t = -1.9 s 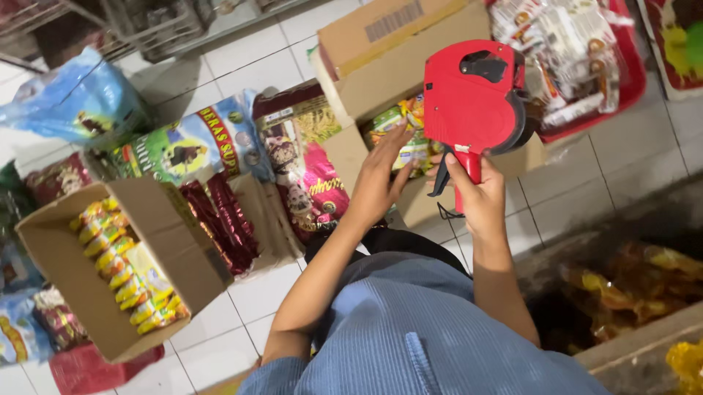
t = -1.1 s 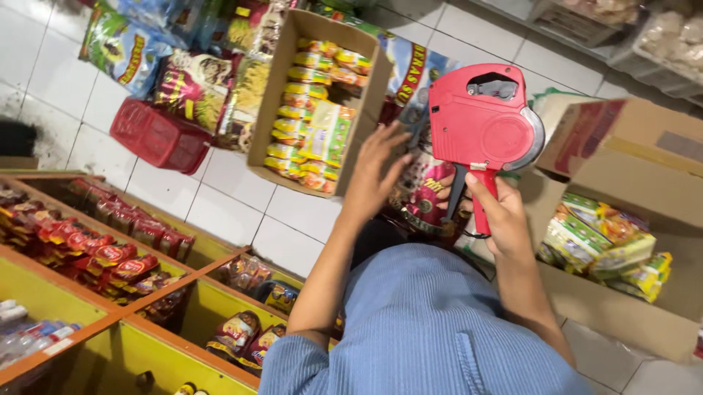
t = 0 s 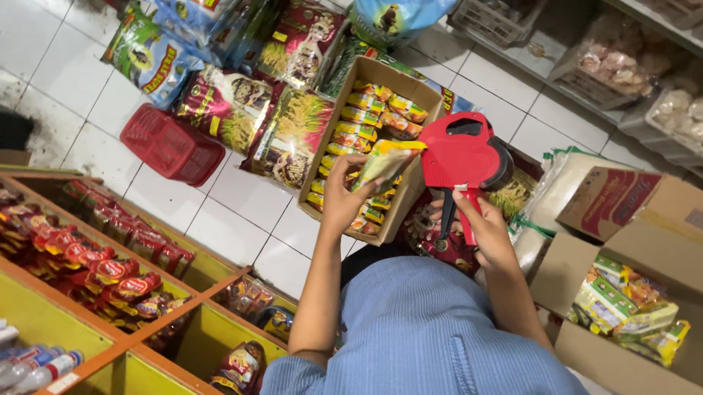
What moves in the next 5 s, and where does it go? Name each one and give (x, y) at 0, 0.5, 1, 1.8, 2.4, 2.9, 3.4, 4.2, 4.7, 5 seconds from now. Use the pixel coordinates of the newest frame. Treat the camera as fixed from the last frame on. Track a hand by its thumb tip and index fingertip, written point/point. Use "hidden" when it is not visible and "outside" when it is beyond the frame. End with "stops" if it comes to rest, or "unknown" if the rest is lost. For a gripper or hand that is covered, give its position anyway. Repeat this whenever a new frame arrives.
red price label gun: (461, 157) (468, 150) (521, 152) (590, 167) (656, 259) outside outside outside (696, 269) (648, 217)
Mie Sedaap noodle packet: (386, 163) (412, 185) (461, 187) (497, 191) (554, 223) (672, 279) (689, 273) hidden hidden hidden
left hand: (382, 181)/(368, 161) (393, 211)/(409, 196) (441, 224)/(464, 215) (433, 180)/(432, 145) (523, 219)/(526, 200) (635, 277)/(625, 255) (657, 276)/(644, 262) outside (627, 289)/(628, 258) (563, 248)/(563, 219)
right hand: (461, 194)/(444, 197) (484, 181)/(458, 192) (496, 205)/(485, 193) (533, 215)/(537, 205) (590, 288)/(596, 279) (679, 384)/(676, 376) (671, 376)/(676, 367) outside (660, 316)/(651, 304) (613, 275)/(604, 259)

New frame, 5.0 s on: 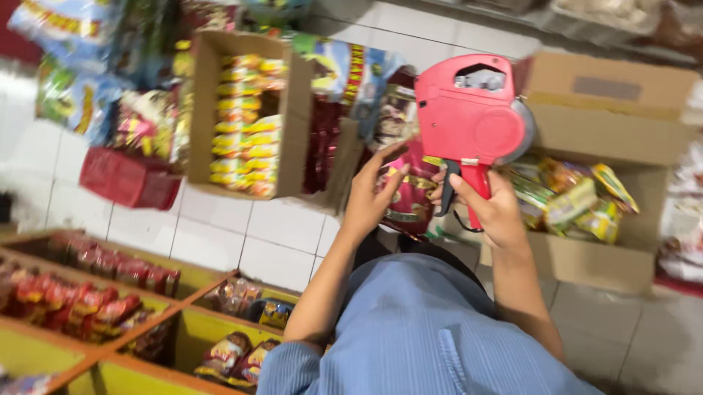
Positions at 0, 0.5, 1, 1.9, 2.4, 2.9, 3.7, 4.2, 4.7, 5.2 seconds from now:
red price label gun: (470, 115) (338, 97) (314, 93) (352, 97) (436, 104) (405, 142) (583, 211) (695, 219) (599, 151) (397, 124)
Mie Sedaap noodle packet: (264, 125) (264, 125) (294, 124) (303, 159) (341, 146) (347, 107) (488, 154) (600, 204) (548, 203) (491, 201)
left hand: (406, 170)/(401, 142) (263, 138)/(256, 122) (299, 129)/(296, 114) (257, 130)/(281, 121) (311, 153)/(319, 143) (333, 126)/(329, 127) (456, 168)/(449, 161) (587, 231)/(578, 196) (491, 210)/(489, 183) (322, 174)/(316, 160)
right hand: (457, 181)/(450, 170) (334, 152)/(330, 146) (306, 142)/(308, 135) (332, 164)/(338, 145) (396, 156)/(404, 147) (380, 188)/(394, 177) (544, 248)/(552, 238) (637, 254)/(635, 247) (561, 201)/(550, 189) (393, 177)/(387, 170)

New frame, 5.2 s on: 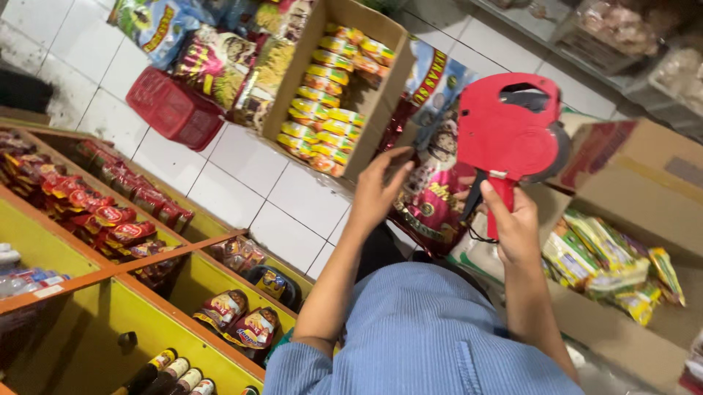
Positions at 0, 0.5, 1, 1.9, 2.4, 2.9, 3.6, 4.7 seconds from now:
red price label gun: (510, 132) (408, 95) (440, 96) (476, 98) (443, 127) (505, 165) outside (597, 152)
Mie Sedaap noodle packet: (346, 117) (352, 118) (357, 85) (365, 123) (372, 98) (437, 99) outside hidden
left hand: (410, 162)/(405, 145) (350, 117)/(355, 101) (351, 92)/(344, 86) (345, 136)/(347, 121) (364, 116)/(361, 102) (415, 117)/(408, 103) (657, 256)/(664, 233) (511, 192)/(513, 158)
right hand: (487, 185)/(478, 176) (395, 150)/(394, 142) (418, 146)/(417, 138) (433, 150)/(438, 140) (419, 177)/(428, 167) (484, 212)/(493, 202) outside (558, 209)/(551, 196)

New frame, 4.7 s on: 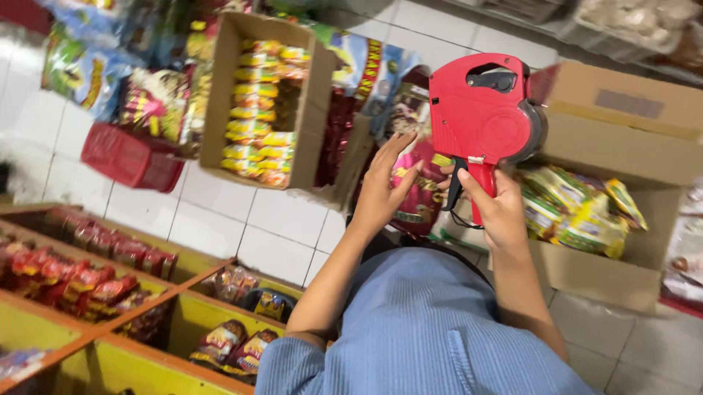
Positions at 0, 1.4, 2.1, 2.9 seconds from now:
red price label gun: (483, 113) (342, 81) (504, 122) (656, 223)
Mie Sedaap noodle packet: (277, 139) (276, 116) (426, 162) (555, 237)
left hand: (418, 169)/(411, 136) (268, 126)/(263, 125) (389, 140)/(403, 147) (519, 202)/(505, 207)
right hand: (464, 174)/(458, 164) (333, 135)/(334, 128) (459, 182)/(466, 166) (584, 255)/(595, 242)

